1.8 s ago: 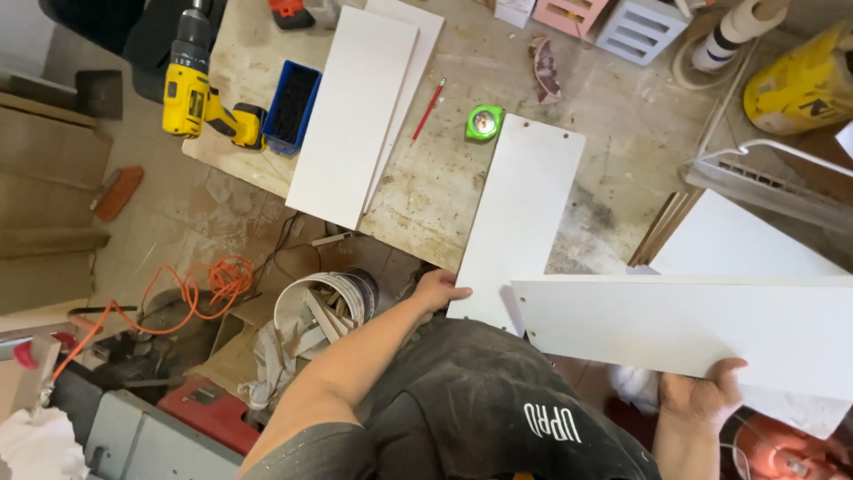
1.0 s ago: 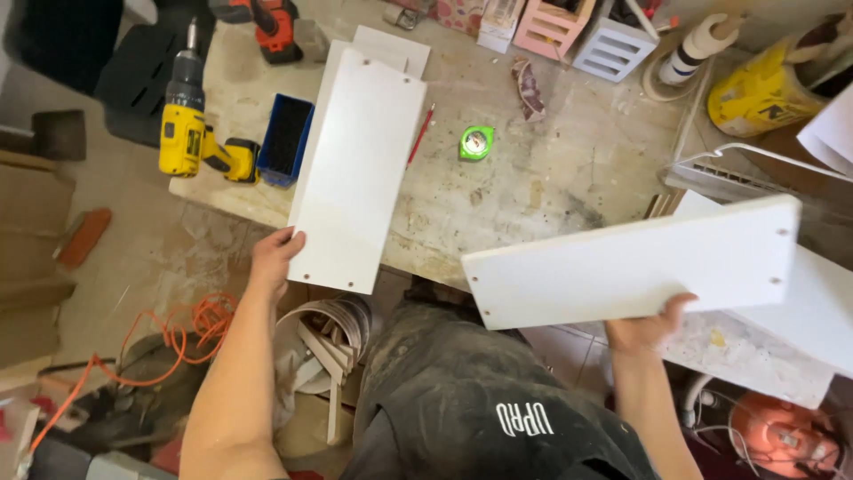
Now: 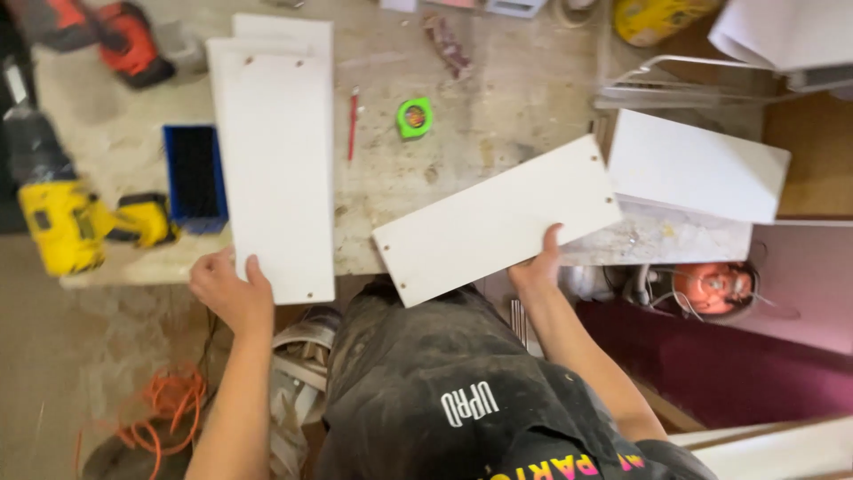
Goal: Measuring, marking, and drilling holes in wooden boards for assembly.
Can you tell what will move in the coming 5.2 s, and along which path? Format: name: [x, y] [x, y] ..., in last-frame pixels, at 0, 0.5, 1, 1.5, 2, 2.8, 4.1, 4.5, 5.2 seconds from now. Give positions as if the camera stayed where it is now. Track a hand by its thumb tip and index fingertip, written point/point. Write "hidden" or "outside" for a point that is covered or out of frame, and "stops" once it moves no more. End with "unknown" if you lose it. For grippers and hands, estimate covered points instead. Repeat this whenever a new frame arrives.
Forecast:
white board with corner holes: [500, 220] [541, 197] [526, 202] [543, 208] [521, 148] [466, 149] [470, 138] [468, 162] [470, 162]
plain white board: [697, 165] [697, 165] [697, 165] [697, 165] [700, 165] [677, 173] [589, 287] [585, 279] [571, 275]
left hand: [265, 253]/[244, 244] [504, 205]/[497, 147] [566, 127]/[564, 107] [512, 228]/[482, 181] [505, 207]/[475, 159] [443, 229]/[433, 190] [437, 226]/[445, 188] [437, 233]/[448, 194] [444, 228]/[446, 190]
right hand: [568, 221]/[534, 217] [579, 203]/[565, 190] [554, 245]/[545, 229] [582, 262]/[580, 218] [745, 192]/[804, 198] [736, 250]/[728, 242] [682, 303]/[694, 303] [672, 293]/[676, 299] [658, 290]/[666, 287]

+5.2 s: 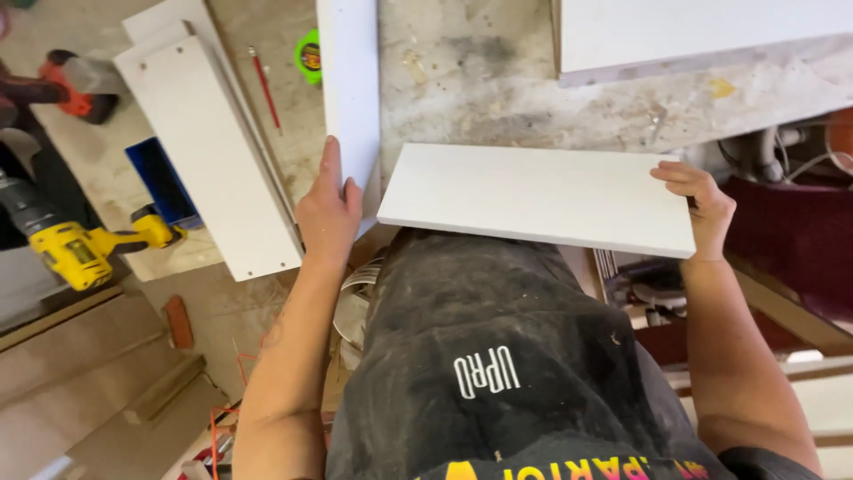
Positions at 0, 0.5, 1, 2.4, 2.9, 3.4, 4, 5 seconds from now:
white board with corner holes: [350, 100] [358, 83] [355, 78] [310, 73] [311, 67] [313, 77] [307, 80] [292, 79]
plain white board: [536, 197] [530, 163] [505, 155] [474, 169] [444, 185] [446, 195] [441, 207] [455, 215]
left hand: [346, 185]/[330, 144] [355, 164]/[345, 169] [357, 109]/[344, 119] [343, 137]/[336, 144] [345, 144]/[346, 144] [355, 174]/[359, 174] [358, 182]/[362, 184] [346, 218]/[314, 185]
right hand: [654, 196]/[666, 191] [640, 158]/[641, 146] [636, 154]/[625, 139] [456, 196]/[449, 178] [434, 206]/[425, 187] [416, 208]/[412, 193] [398, 212]/[398, 202] [387, 200]/[397, 195]

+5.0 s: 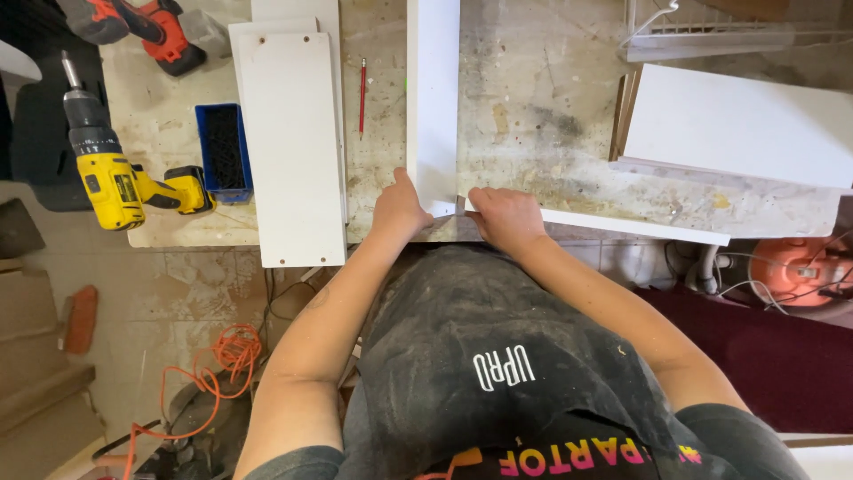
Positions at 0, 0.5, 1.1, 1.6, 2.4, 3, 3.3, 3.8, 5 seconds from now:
white board with corner holes: [433, 87] [443, 90] [451, 93] [449, 95] [453, 86] [459, 85] [458, 86] [453, 85] [448, 84]
plain white board: [593, 223] [597, 219] [600, 209] [591, 215] [596, 210] [595, 216] [593, 220] [584, 222] [573, 224]
left hand: [434, 219]/[407, 183] [443, 200]/[421, 186] [457, 227]/[440, 205] [460, 217]/[471, 234] [439, 220]/[438, 217] [462, 203]/[451, 198] [462, 200]/[451, 200] [459, 196]/[451, 200] [455, 207]/[447, 198]
right hand: [469, 214]/[484, 210] [472, 214]/[482, 206] [477, 212]/[441, 179] [484, 207]/[440, 180] [485, 207]/[444, 180] [476, 223]/[483, 217] [472, 225]/[482, 219] [470, 225]/[479, 218] [463, 222]/[464, 191]

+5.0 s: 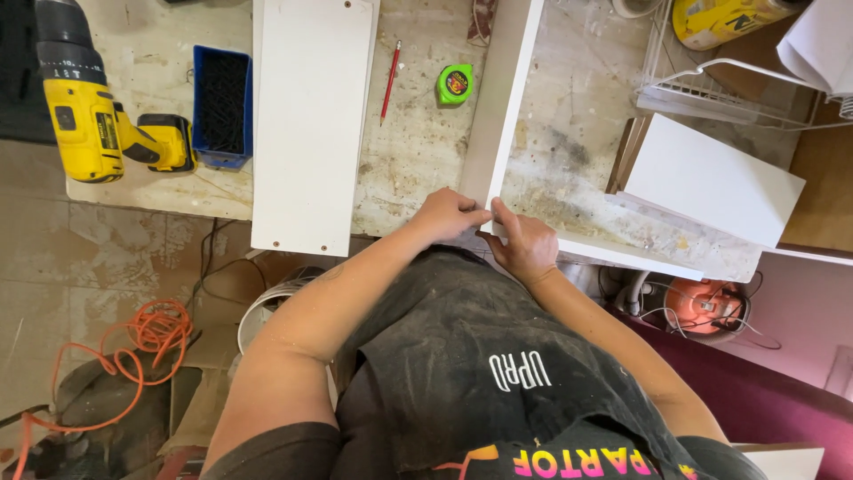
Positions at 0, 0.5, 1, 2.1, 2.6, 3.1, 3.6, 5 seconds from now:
plain white board: [600, 252] [612, 262] [609, 251] [593, 232] [587, 207] [588, 242] [583, 257] [595, 258]
worn reddish sandpaper scrap: [481, 17] [481, 17] [481, 17] [481, 17] [458, 120] [433, 228] [462, 242] [470, 236]
left hand: [495, 218]/[476, 206] [499, 215]/[477, 206] [225, 29]/[170, 18] [472, 53]/[466, 45] [478, 8]/[475, 15] [417, 234]/[411, 227] [454, 256]/[447, 252] [472, 233]/[473, 200]
right hand: [487, 232]/[497, 202] [489, 234]/[498, 208] [490, 234]/[500, 207] [498, 234]/[492, 227] [500, 223]/[495, 215] [493, 239]/[490, 230] [494, 235]/[490, 228] [492, 238]/[498, 219]

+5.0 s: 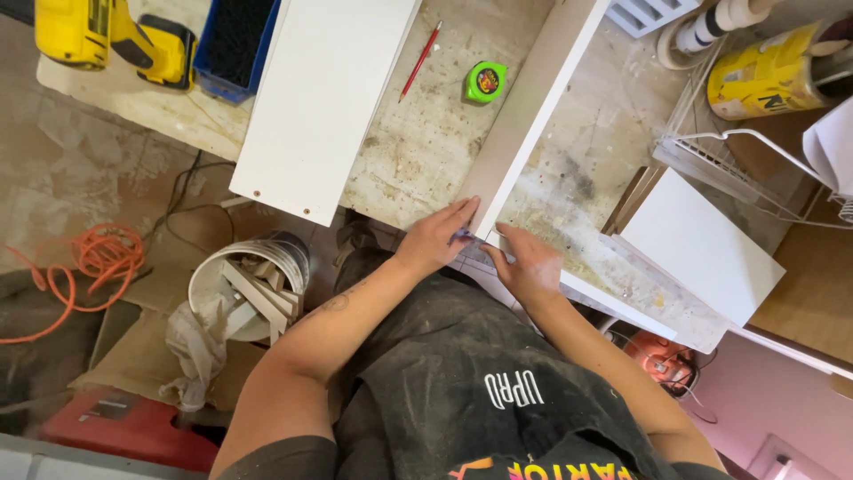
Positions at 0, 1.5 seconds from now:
left hand: [467, 234]/[477, 201] [509, 219]/[486, 197]

